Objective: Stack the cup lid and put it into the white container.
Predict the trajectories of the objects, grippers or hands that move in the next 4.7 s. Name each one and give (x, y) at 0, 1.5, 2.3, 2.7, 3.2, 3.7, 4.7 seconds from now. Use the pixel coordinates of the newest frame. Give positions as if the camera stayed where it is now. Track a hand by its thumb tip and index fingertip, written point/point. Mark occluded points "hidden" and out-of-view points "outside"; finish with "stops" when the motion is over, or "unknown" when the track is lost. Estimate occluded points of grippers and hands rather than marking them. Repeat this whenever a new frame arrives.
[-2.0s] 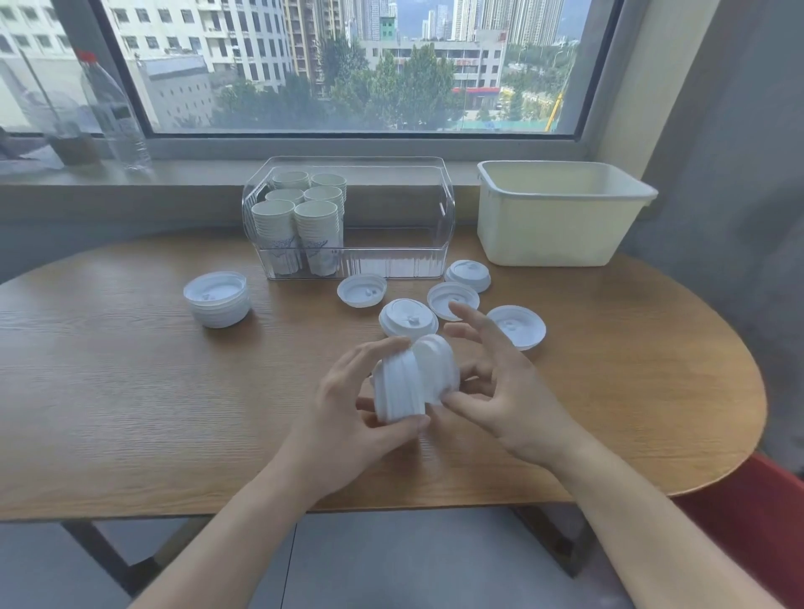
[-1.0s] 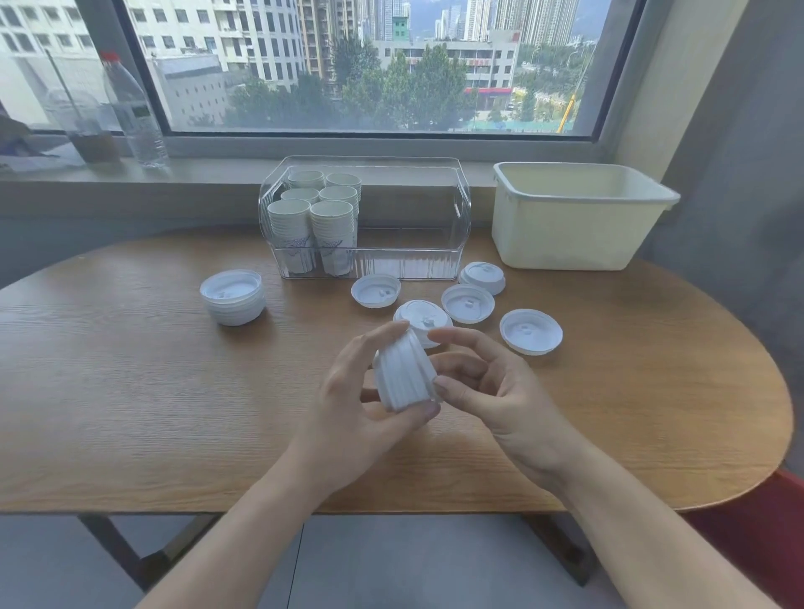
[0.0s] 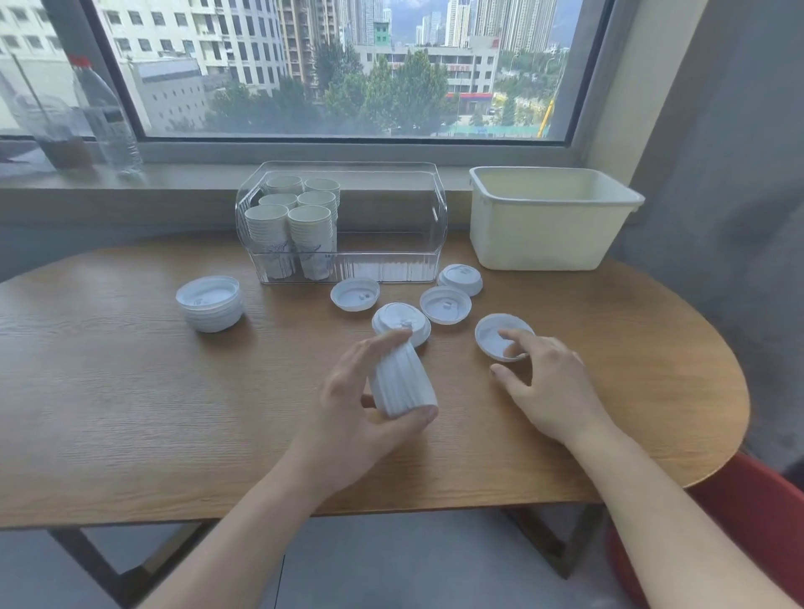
stack of white cup lids: (402, 379) (404, 389) (339, 347) (288, 314) (266, 298) (255, 296) (264, 300)
white cup lid: (504, 337) (431, 384) hidden hidden hidden hidden hidden
white cup lid: (356, 294) (356, 294) (356, 294) (356, 294) (356, 294) (356, 294) (359, 311)
white cup lid: (401, 321) (401, 321) (401, 321) (401, 321) (401, 321) (401, 321) (428, 355)
left hand: (432, 412)/(411, 335) (437, 429)/(423, 343) (374, 374)/(341, 301) (317, 338)/(281, 280) (256, 339)/(214, 283) (258, 334)/(238, 286) (371, 339)/(368, 310)
right hand: (493, 367)/(498, 336) (442, 405)/(436, 336) (363, 348)/(367, 312) (304, 315)/(320, 288) (252, 308)/(288, 268) (256, 296)/(288, 269) (406, 380)/(412, 323)

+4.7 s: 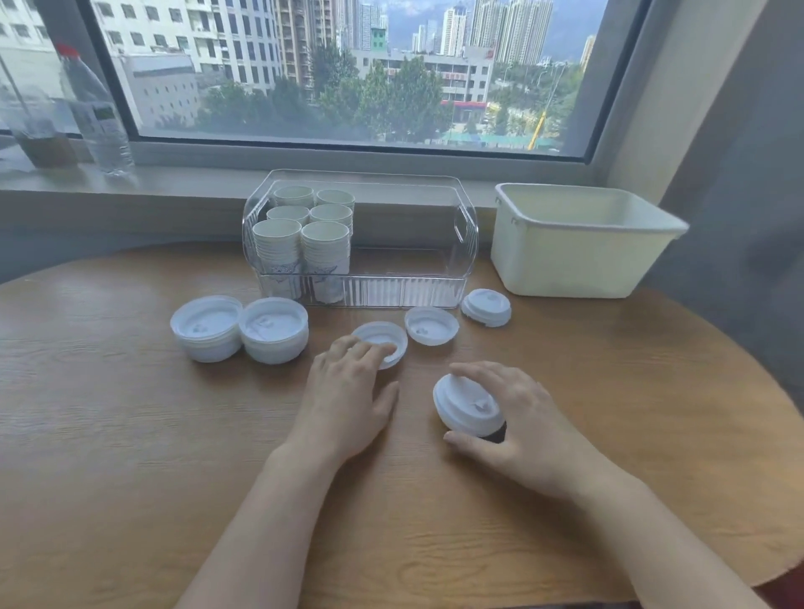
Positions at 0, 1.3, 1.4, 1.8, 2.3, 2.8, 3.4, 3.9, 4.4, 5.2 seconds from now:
white cup lid: (381, 343) (420, 482) (418, 478) (417, 469) (401, 442) (412, 441) (413, 438) (401, 429) (407, 432) (406, 412)
white cup lid: (467, 403) (525, 407) (529, 409) (491, 420) (447, 435) (427, 443) hidden hidden hidden hidden
white cup lid: hidden (498, 413) (500, 400) (500, 400) (500, 400) (500, 400) (500, 400) (496, 410) (493, 429) (428, 423)
left hand: (397, 379)/(392, 343) (454, 535)/(409, 423) (447, 530)/(401, 421) (448, 525)/(398, 425) (449, 494)/(410, 408) (441, 504)/(403, 391) (443, 492)/(420, 395) (431, 475)/(406, 387) (439, 477)/(415, 387) (439, 461)/(411, 369)
right hand: (444, 434)/(447, 364) (495, 437)/(517, 358) (502, 442)/(517, 359) (488, 463)/(500, 379) (455, 487)/(456, 397) (439, 493)/(434, 410) (438, 489)/(429, 409) (472, 445)/(474, 399) (461, 451)/(479, 376) (423, 451)/(424, 373)

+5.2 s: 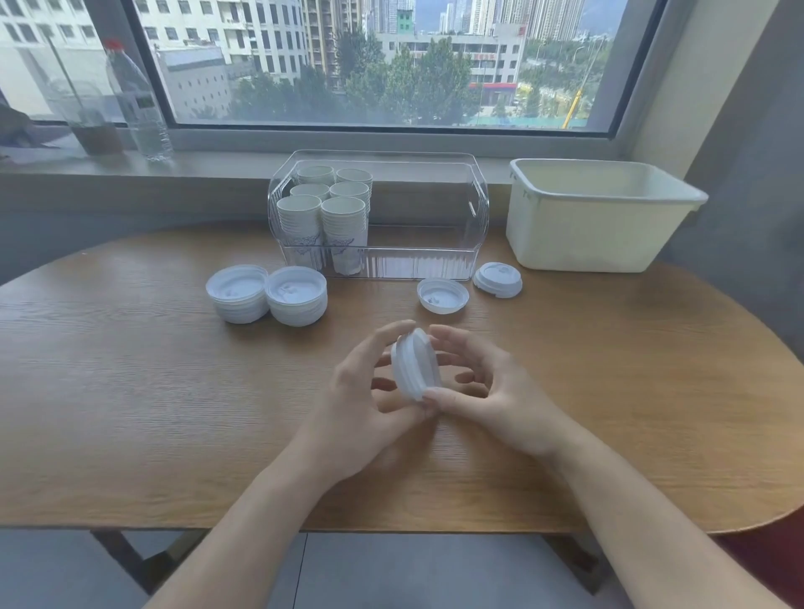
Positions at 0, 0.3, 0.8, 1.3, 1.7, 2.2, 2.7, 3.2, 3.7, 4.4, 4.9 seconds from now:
white cup lid: (412, 365) (401, 348) (387, 343) (390, 344) (391, 345) (406, 339) (420, 342) (413, 337) (412, 335) (433, 357) (445, 397)
white cup lid: (442, 295) (442, 295) (458, 297) (463, 295) (455, 318) (467, 334) (434, 338) hidden hidden hidden hidden
white cup lid: (498, 279) (498, 279) (498, 279) (498, 279) (498, 279) (498, 279) (498, 279) (498, 279) (496, 279) (489, 361) (480, 384)
left hand: (438, 404)/(415, 324) (424, 383)/(399, 314) (410, 372)/(383, 307) (413, 374)/(387, 309) (413, 377)/(388, 309) (428, 370)/(403, 303) (442, 377)/(429, 305) (437, 364)/(416, 297) (435, 361)/(411, 295) (454, 395)/(441, 316) (470, 442)/(462, 349)
right hand: (424, 396)/(429, 330) (416, 363)/(418, 317) (449, 338)/(444, 307) (455, 330)/(463, 293) (449, 338)/(453, 318) (443, 352)/(463, 303) (432, 367)/(431, 307) (459, 311)/(471, 284) (479, 291)/(501, 272) (479, 397)/(479, 311) (470, 421)/(485, 314)

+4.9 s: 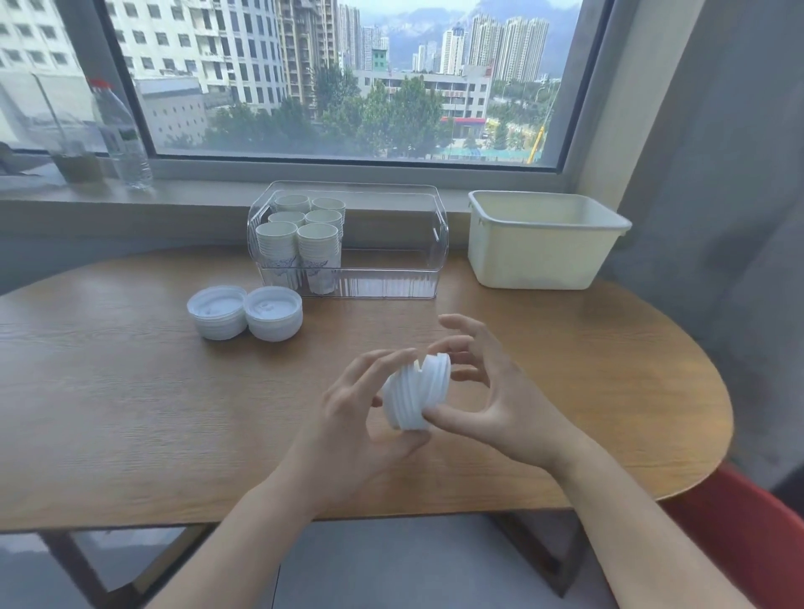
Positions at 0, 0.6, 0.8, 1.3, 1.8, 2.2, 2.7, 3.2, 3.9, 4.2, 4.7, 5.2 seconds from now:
white cup lid: (406, 396) (401, 386) (392, 382) (331, 327) (243, 278) (215, 293) stops
white cup lid: (435, 382) (416, 380) hidden hidden hidden hidden hidden hidden hidden hidden hidden hidden
white plastic container: (543, 240) (543, 240) (543, 240) (543, 240) (543, 240) (543, 240) (543, 240) (548, 245) (534, 256) (541, 283) (523, 321) (439, 349)
left hand: (428, 434)/(418, 352) (426, 423)/(410, 342) (418, 416)/(401, 334) (353, 350)/(312, 293) (244, 324)/(201, 274) (231, 334)/(174, 290) (230, 319)/(202, 273) (391, 278)/(378, 228) (477, 268)/(470, 229) (495, 290)/(491, 256) (456, 342)/(454, 330) (366, 374)/(329, 368)
right hand: (426, 414)/(438, 322) (410, 400)/(413, 340) (396, 390)/(400, 336) (326, 345)/(343, 299) (223, 300)/(252, 245) (200, 310)/(228, 264) (225, 290)/(248, 247) (472, 236)/(477, 203) (517, 243)/(513, 244) (506, 272)/(501, 274) (464, 334)/(458, 329) (464, 368)/(463, 373)

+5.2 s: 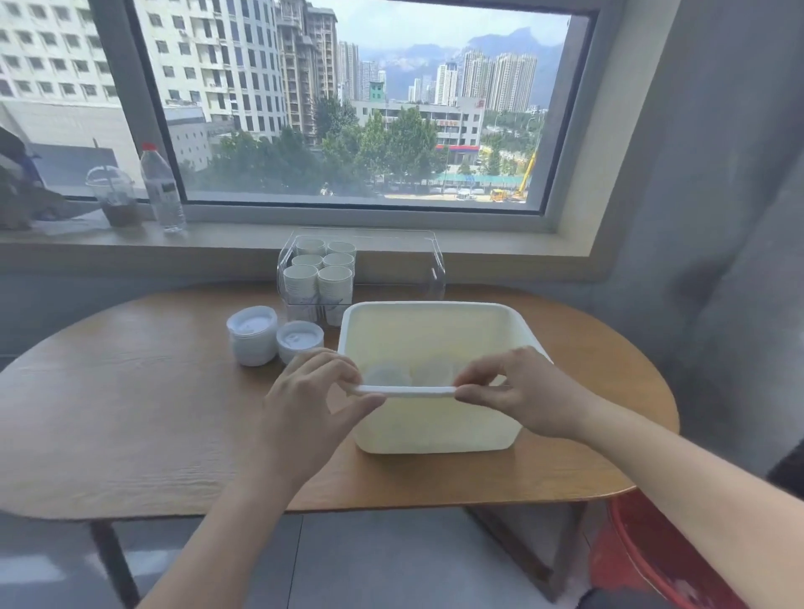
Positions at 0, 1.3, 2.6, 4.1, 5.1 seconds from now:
white plastic container: (438, 375) (381, 342) stops
white cup lid: hidden hidden (354, 329) (363, 344) (363, 344)
white cup lid: hidden hidden hidden (385, 358) (370, 344)
left hand: (386, 395)/(358, 391) (373, 355)/(372, 332) (368, 354)/(358, 300) (374, 371)/(369, 319) (373, 375)/(374, 313)
right hand: (457, 390)/(457, 394) (434, 368)/(423, 371) (396, 360)/(391, 351) (400, 346)/(398, 350) (372, 348)/(365, 326)

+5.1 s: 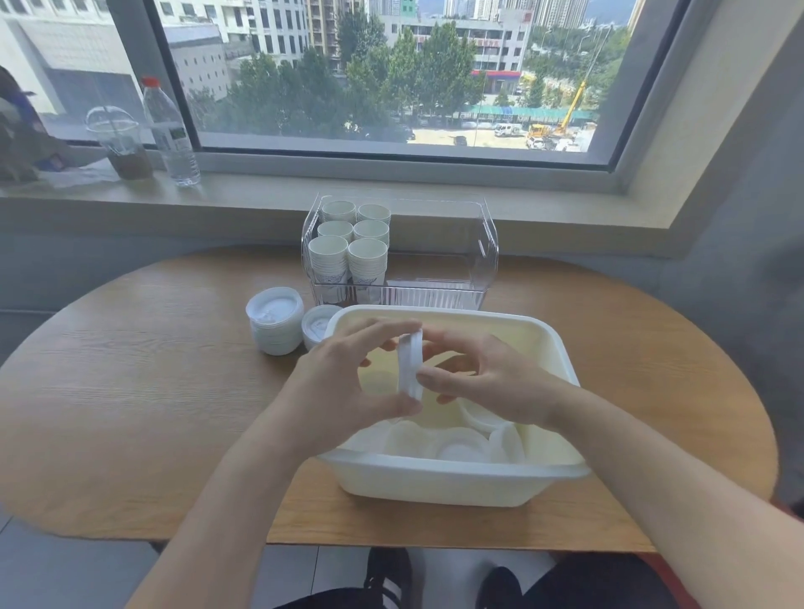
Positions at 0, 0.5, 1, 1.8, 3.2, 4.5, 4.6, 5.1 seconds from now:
white cup lid: (408, 364) (395, 357) (396, 353) (394, 355) (394, 384) (311, 368) (323, 371) (359, 380)
white cup lid: hidden hidden hidden (437, 392) (405, 382) hidden hidden hidden
white cup lid: hidden hidden hidden hidden hidden (384, 359) (378, 358) (376, 376)
left hand: (422, 409)/(424, 327) (416, 394)/(411, 316) (418, 392)/(408, 312) (417, 393)/(409, 314) (419, 433)/(418, 332) (344, 413)/(317, 318) (354, 414)/(328, 319) (382, 428)/(369, 330)
right hand: (421, 372)/(409, 334) (436, 375)/(419, 387) (437, 416)/(409, 420) (443, 368)/(451, 383) (403, 404)/(387, 344) (423, 355)/(409, 358) (421, 354)/(404, 356) (377, 394)/(370, 352)

